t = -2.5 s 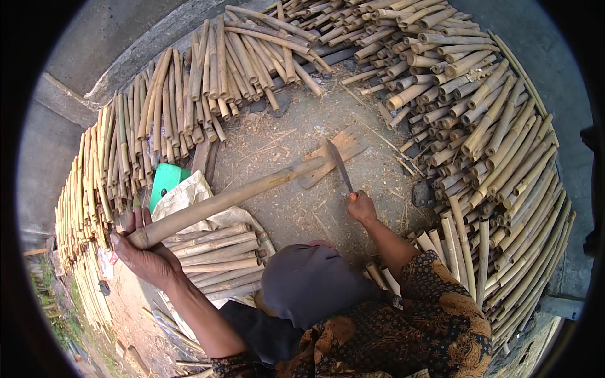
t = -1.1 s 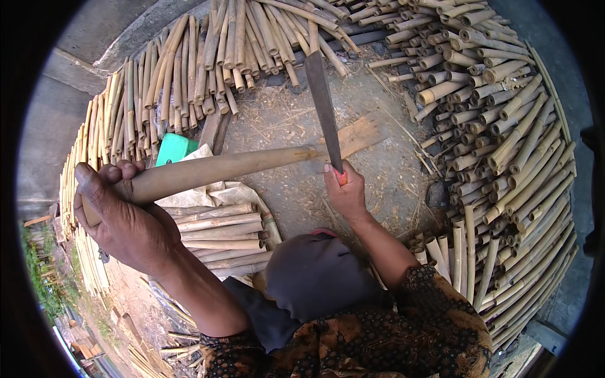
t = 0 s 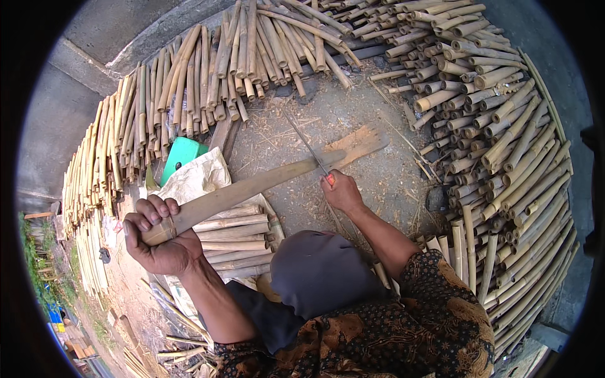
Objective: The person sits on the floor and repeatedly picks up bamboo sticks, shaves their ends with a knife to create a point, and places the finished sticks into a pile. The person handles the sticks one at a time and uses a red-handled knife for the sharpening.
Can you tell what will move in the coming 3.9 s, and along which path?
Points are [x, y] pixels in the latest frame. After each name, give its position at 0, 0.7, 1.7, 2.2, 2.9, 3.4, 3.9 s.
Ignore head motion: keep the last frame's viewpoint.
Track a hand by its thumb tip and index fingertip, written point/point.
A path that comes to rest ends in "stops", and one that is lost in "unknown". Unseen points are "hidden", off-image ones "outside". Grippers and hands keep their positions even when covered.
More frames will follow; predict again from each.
red-handled knife: [310, 151] [325, 146] [323, 153] [325, 156] [321, 150] [341, 158] [352, 165]
bamboo stick: [241, 192] [239, 202] [244, 205] [242, 209] [240, 203] [239, 194] [183, 256]
left hand: [122, 227]/[146, 233] [120, 250]/[153, 238] [122, 263]/[151, 247] [123, 247]/[154, 256] [106, 234]/[149, 253] [106, 221]/[139, 233] [102, 302]/[106, 280]
right hand: [322, 183]/[329, 181] [333, 180]/[339, 179] [337, 184]/[342, 182] [338, 185]/[344, 185] [342, 188]/[348, 190] [352, 187]/[359, 188] [301, 227]/[296, 212]

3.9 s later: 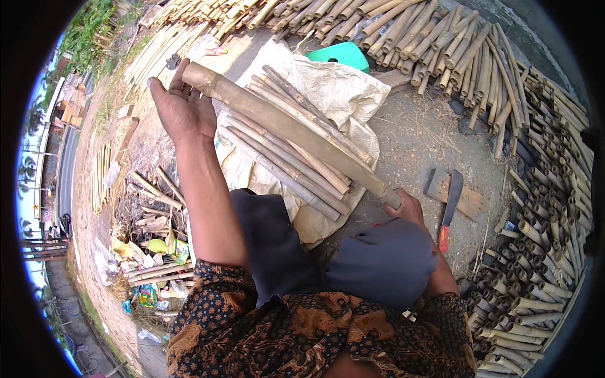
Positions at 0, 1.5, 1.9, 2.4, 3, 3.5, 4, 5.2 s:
red-handled knife: [451, 208] [451, 208] [451, 208] [451, 208] [451, 208] [446, 206] [439, 195] [441, 195]
thick pale bamboo stick: hidden [567, 267] [560, 270] [524, 255] [391, 119] [395, 120] [393, 134] [387, 140]
left hand: [156, 84]/[186, 70] [260, 111]/[264, 114] [283, 103]/[287, 106] [347, 112]/[349, 120] outside/[334, 2] [287, 3]/[293, 9] [280, 21]/[296, 25] [249, 57]/[277, 61]
right hand: [385, 208]/[392, 194] [555, 249]/[561, 257] [543, 270]/[544, 272] [508, 240]/[502, 237] [428, 212]/[450, 201] [432, 226]/[439, 228] [426, 212]/[425, 219] [428, 216]/[428, 220]

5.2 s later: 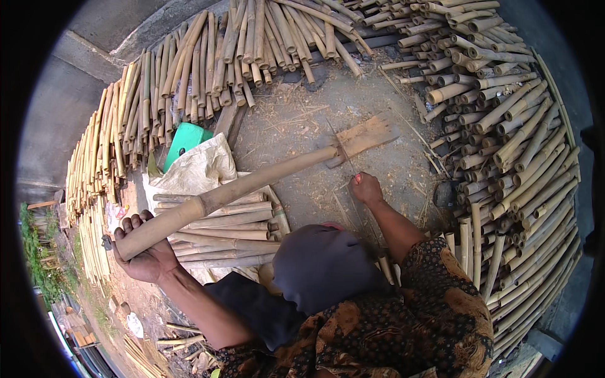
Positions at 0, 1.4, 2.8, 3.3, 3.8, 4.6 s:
red-handled knife: [345, 154] [328, 158] [339, 157] [343, 164] stops
thick pale bamboo stick: [232, 191] [223, 192] [230, 211] [183, 254] [218, 261] [219, 250]
left hand: [112, 245]/[123, 233] [105, 239]/[122, 238] [112, 260]/[131, 257] [102, 286]/[106, 262] [217, 252]/[229, 267] [244, 244]/[242, 249]
right hand: [353, 180]/[357, 181] [348, 181]/[353, 181] [360, 179]/[364, 180] [309, 208]/[302, 195] [282, 251]/[275, 235] [282, 237]/[286, 226]

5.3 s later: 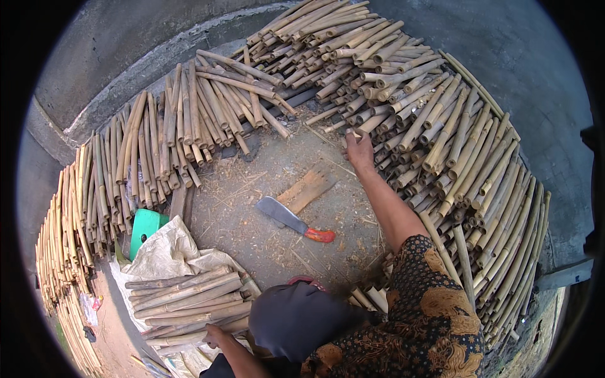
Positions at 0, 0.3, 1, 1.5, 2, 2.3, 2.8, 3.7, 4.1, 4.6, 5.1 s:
slender grey-brown bamboo stick: hidden hidden [448, 88] [427, 106] [387, 121] [227, 156] [213, 235] [197, 328] [202, 322] hidden hidden
thin yellow-brown bamboo stick: hidden hidden hidden hidden hidden hidden hidden hidden hidden [451, 121] [433, 151]
left hand: [206, 326]/[202, 340] [189, 325]/[185, 332] [171, 314]/[172, 313] [174, 308]/[175, 307] [184, 298]/[188, 293] [166, 261]/[173, 254] [205, 236]/[203, 227] [194, 300]/[198, 311] [218, 307]/[219, 314] [197, 311]/[203, 314] [194, 309]/[199, 313]
right hand: [346, 133]/[353, 133] [374, 96]/[388, 83] [454, 108]/[459, 113] [392, 135]/[394, 141] [344, 182]/[345, 185] [303, 231]/[308, 232] [301, 265]/[304, 263] [286, 247]/[282, 238] [338, 190]/[338, 181] [427, 149]/[444, 146] [421, 173]/[415, 173]

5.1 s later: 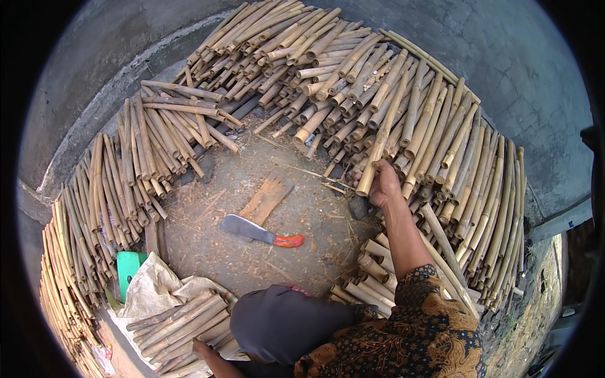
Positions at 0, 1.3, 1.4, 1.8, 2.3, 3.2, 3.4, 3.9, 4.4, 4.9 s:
red-handled knife: [262, 235] [260, 232] [259, 232] [283, 226] [221, 217] [259, 219] [239, 232] [246, 220] [236, 236] [232, 228]
thin yellow-brown bamboo stick: [383, 135] [168, 279] [166, 282] [166, 284] [150, 276] [157, 278] [166, 269] [169, 268] [174, 275] [177, 285]
left hand: [193, 337]/[199, 339] [98, 314]/[104, 307] [93, 321]/[97, 312] [92, 320]/[95, 311] [81, 284]/[91, 289] [91, 294]/[101, 298] [94, 289]/[102, 293] [100, 294]/[105, 295] [94, 338]/[113, 322] [104, 354]/[129, 342]
right hand: [375, 160]/[369, 161] [285, 252]/[283, 234] [286, 251]/[285, 238] [293, 251]/[297, 255] [245, 248]/[251, 245] [268, 241]/[276, 240] [266, 250]/[272, 247] [265, 245]/[271, 242] [266, 256]/[270, 251] [256, 251]/[262, 247]

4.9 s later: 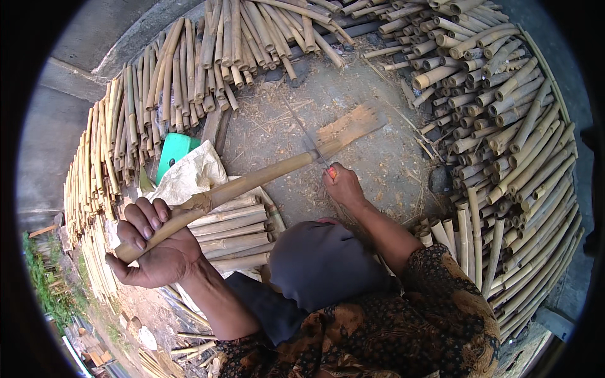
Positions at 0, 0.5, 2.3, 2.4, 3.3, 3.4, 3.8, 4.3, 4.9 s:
red-handled knife: [310, 143] [307, 146] [292, 154] [300, 149] [262, 109] [243, 108] [217, 86] [219, 104] [327, 73]
thin yellow-brown bamboo stick: [227, 192] [232, 199] [229, 191] [228, 191] [165, 173] [162, 170] [179, 142] [180, 147] [173, 165]
left hand: [104, 260]/[141, 249] [109, 262]/[144, 258] [92, 224]/[145, 266] [92, 220]/[144, 263] [88, 203]/[94, 170] [88, 197]/[90, 166] [131, 123]/[133, 112] [147, 121]/[136, 105] [136, 172]/[126, 150]
right hand: [324, 177]/[332, 174] [326, 177]/[333, 176] [325, 177]/[332, 174] [324, 176]/[332, 173] [296, 171]/[305, 168] [282, 174]/[293, 168] [262, 167]/[275, 159] [255, 157]/[271, 162] [341, 133]/[337, 141]

